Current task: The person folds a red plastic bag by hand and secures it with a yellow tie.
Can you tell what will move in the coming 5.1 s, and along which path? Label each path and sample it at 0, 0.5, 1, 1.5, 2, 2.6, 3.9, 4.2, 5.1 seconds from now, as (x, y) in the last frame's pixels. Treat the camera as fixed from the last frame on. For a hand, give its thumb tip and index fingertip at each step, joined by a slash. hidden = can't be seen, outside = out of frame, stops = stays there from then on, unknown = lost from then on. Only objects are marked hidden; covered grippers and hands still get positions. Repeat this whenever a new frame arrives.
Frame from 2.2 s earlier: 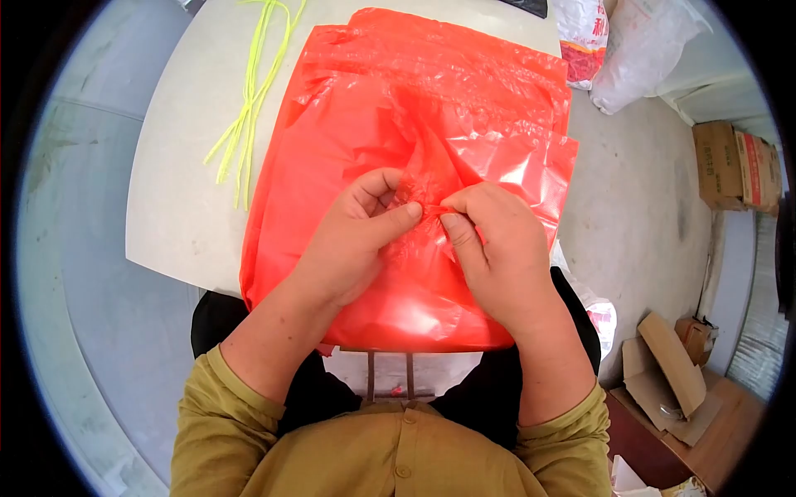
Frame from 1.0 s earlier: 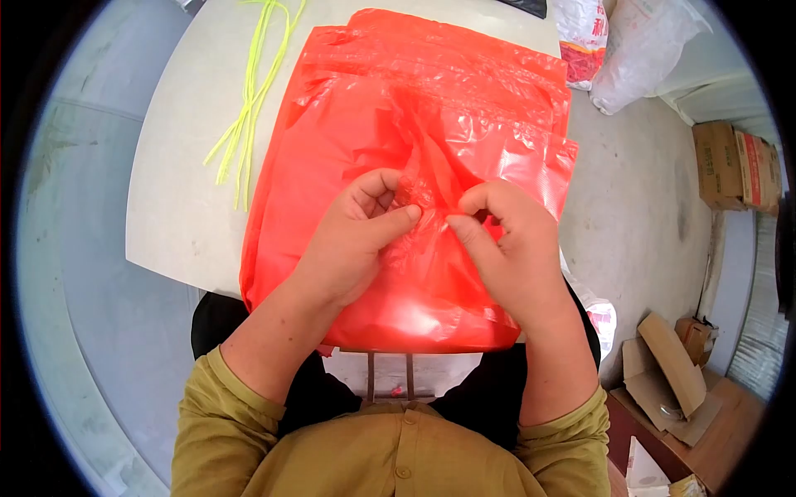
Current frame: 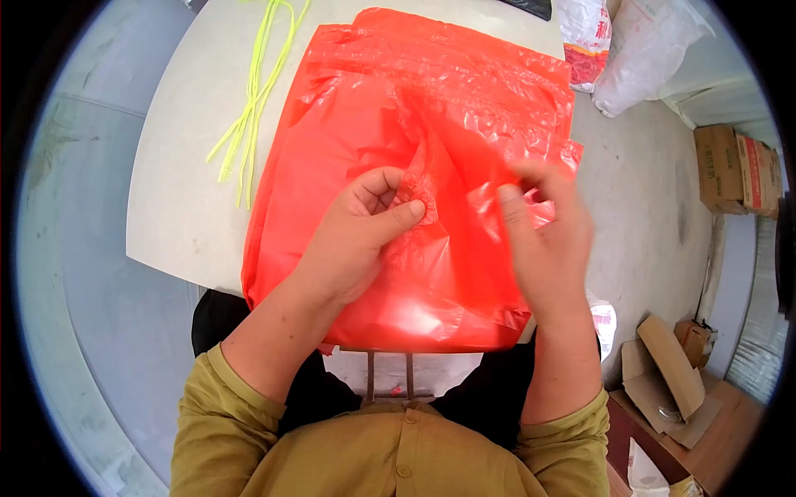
right hand: (498, 194)/(508, 179) (430, 235)/(444, 210) (456, 220)/(463, 210) (434, 244)/(453, 216) (455, 216)/(459, 205) (430, 235)/(446, 213) (452, 215)/(458, 206) (531, 191)/(549, 181) (555, 169)/(567, 165)

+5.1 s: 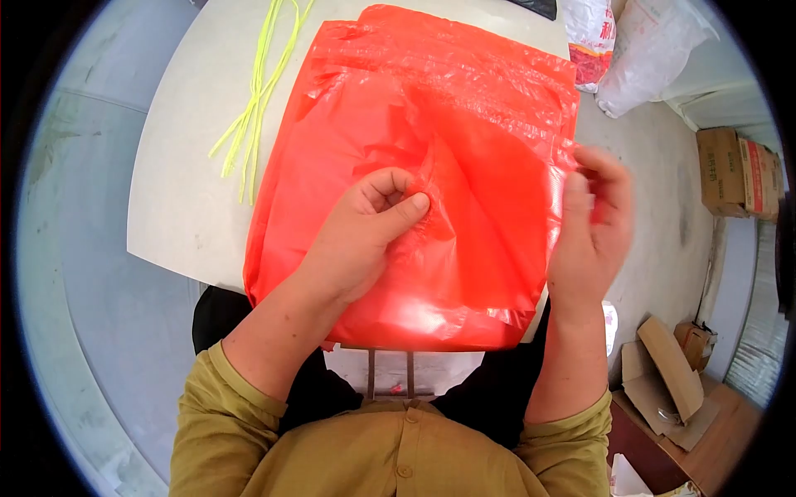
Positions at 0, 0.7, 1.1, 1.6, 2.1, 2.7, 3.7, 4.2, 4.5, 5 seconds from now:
red plastic bag bundle: (423, 215) (423, 215) (425, 214) (427, 215) (426, 215) (424, 214) (439, 206) (428, 192) (418, 180) (416, 174)
left hand: (422, 196)/(425, 187) (422, 196)/(423, 189) (421, 189)/(425, 189) (420, 189)/(422, 193) (419, 188)/(423, 193) (423, 196)/(428, 196) (440, 217)/(442, 192) (426, 256)/(439, 211) (423, 260)/(436, 213) (421, 261)/(433, 217)
right hand: (561, 169)/(573, 164) (450, 221)/(459, 213) (539, 185)/(560, 163) (441, 223)/(451, 216) (476, 236)/(514, 210) (543, 179)/(552, 170) (472, 231)/(482, 205) (490, 163)/(496, 120) (434, 126)/(457, 68) (445, 139)/(467, 99)

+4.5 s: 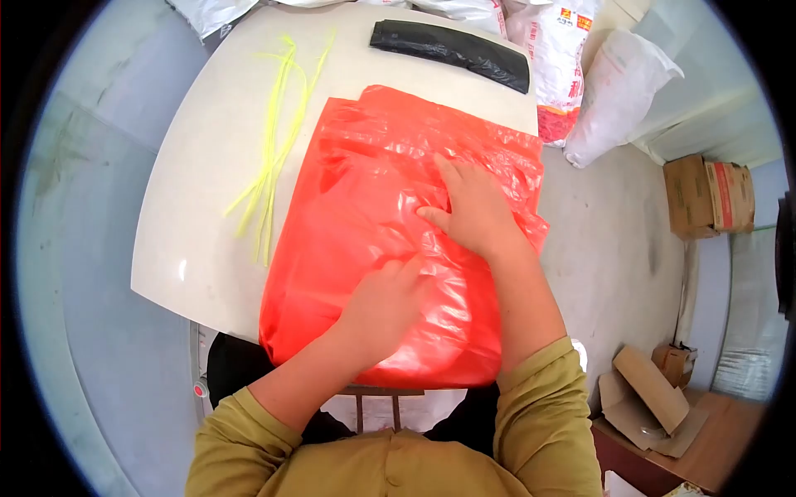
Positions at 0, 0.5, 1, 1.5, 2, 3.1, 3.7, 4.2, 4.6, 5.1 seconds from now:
red plastic bag bundle: (410, 255) (408, 249) (398, 219) (402, 222) (386, 245) (380, 318) (365, 320) (355, 320) (353, 319) (361, 305)
left hand: (415, 317)/(425, 280) (413, 319)/(423, 284) (386, 305)/(393, 254) (382, 306)/(388, 249) (345, 291)/(347, 236) (341, 356)/(351, 321) (359, 383)/(366, 370) (278, 338)/(278, 297) (298, 393)/(278, 325) (298, 398)/(288, 338)
right hand: (424, 210)/(444, 158) (432, 219)/(450, 184) (436, 139)/(448, 114) (394, 185)/(399, 141) (433, 185)/(448, 141) (412, 402)/(407, 388) (399, 393)/(392, 376) (427, 386)/(420, 371) (422, 383)/(416, 368) (370, 377)/(366, 350)

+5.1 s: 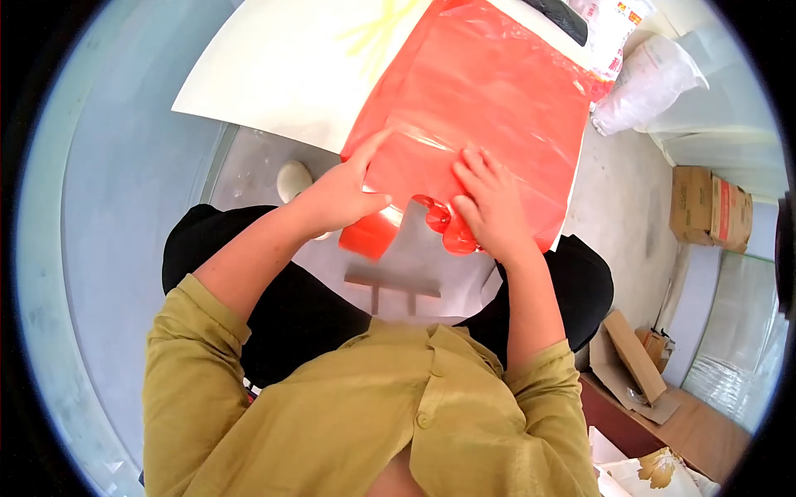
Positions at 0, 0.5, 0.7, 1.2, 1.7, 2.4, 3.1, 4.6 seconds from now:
red plastic bag bundle: (485, 106) (483, 116) (485, 116) (485, 102) (493, 108) (502, 120) (515, 120) (503, 106)
left hand: (381, 202)/(387, 136) (382, 198)/(392, 145) (385, 192)/(394, 149) (402, 163)/(393, 166) (418, 166)/(423, 150) (444, 223)/(473, 202) (465, 200)/(484, 193) (450, 212)/(468, 205)
right hand: (460, 194)/(462, 166) (416, 235)/(406, 207) (392, 252)/(377, 247) (485, 193)/(509, 164) (493, 193)/(507, 169) (484, 253)/(489, 231) (578, 229)/(579, 215) (540, 184)/(513, 181)

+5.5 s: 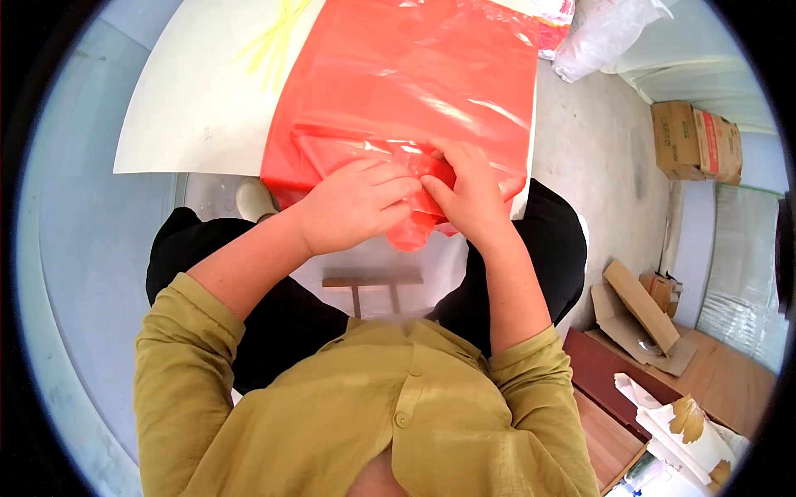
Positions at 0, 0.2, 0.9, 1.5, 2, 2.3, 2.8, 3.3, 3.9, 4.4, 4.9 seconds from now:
red plastic bag bundle: (420, 78) (422, 76) (425, 79) (423, 76) (420, 69) (420, 62) (418, 58) (431, 69) (436, 61) (446, 64) (445, 63)
left hand: (390, 217)/(397, 206) (388, 215)/(396, 206) (408, 184)/(411, 166) (382, 200)/(408, 163) (393, 201)/(415, 153) (370, 187)/(406, 151) (343, 108)/(337, 103) (350, 91)/(334, 94) (327, 86)/(321, 80) (338, 122)/(346, 82) (326, 123)/(352, 78)
right hand: (426, 181)/(431, 141) (429, 176)/(429, 141) (429, 222)/(428, 193) (436, 210)/(432, 170) (439, 203)/(429, 166) (447, 191)/(432, 164) (462, 116)/(458, 121) (505, 148)/(503, 138) (517, 136)/(513, 139) (509, 164)/(512, 132) (527, 155)/(514, 124)

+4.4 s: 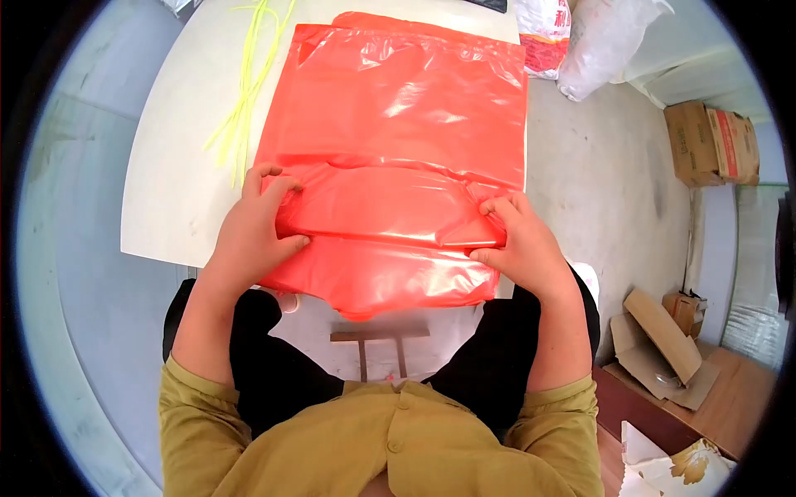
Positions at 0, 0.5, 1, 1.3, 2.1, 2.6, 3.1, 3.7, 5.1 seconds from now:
red plastic bag bundle: (400, 147) (399, 146) (398, 141) (399, 137) (401, 157) (398, 167) (392, 169) (392, 171) (381, 173)
left hand: (294, 234)/(295, 190) (285, 232)/(303, 180) (291, 226)/(320, 185) (283, 213)/(299, 190) (281, 181)/(277, 139) (286, 171)/(287, 138) (281, 175)/(280, 146) (276, 179)/(269, 146) (264, 200)/(282, 182)
right hand: (485, 250)/(487, 212) (506, 237)/(488, 205) (490, 229)/(475, 202) (503, 223)/(489, 198) (520, 202)/(519, 174) (509, 190)/(501, 176) (500, 191)/(494, 168) (510, 201)/(519, 170) (503, 199)/(484, 184)

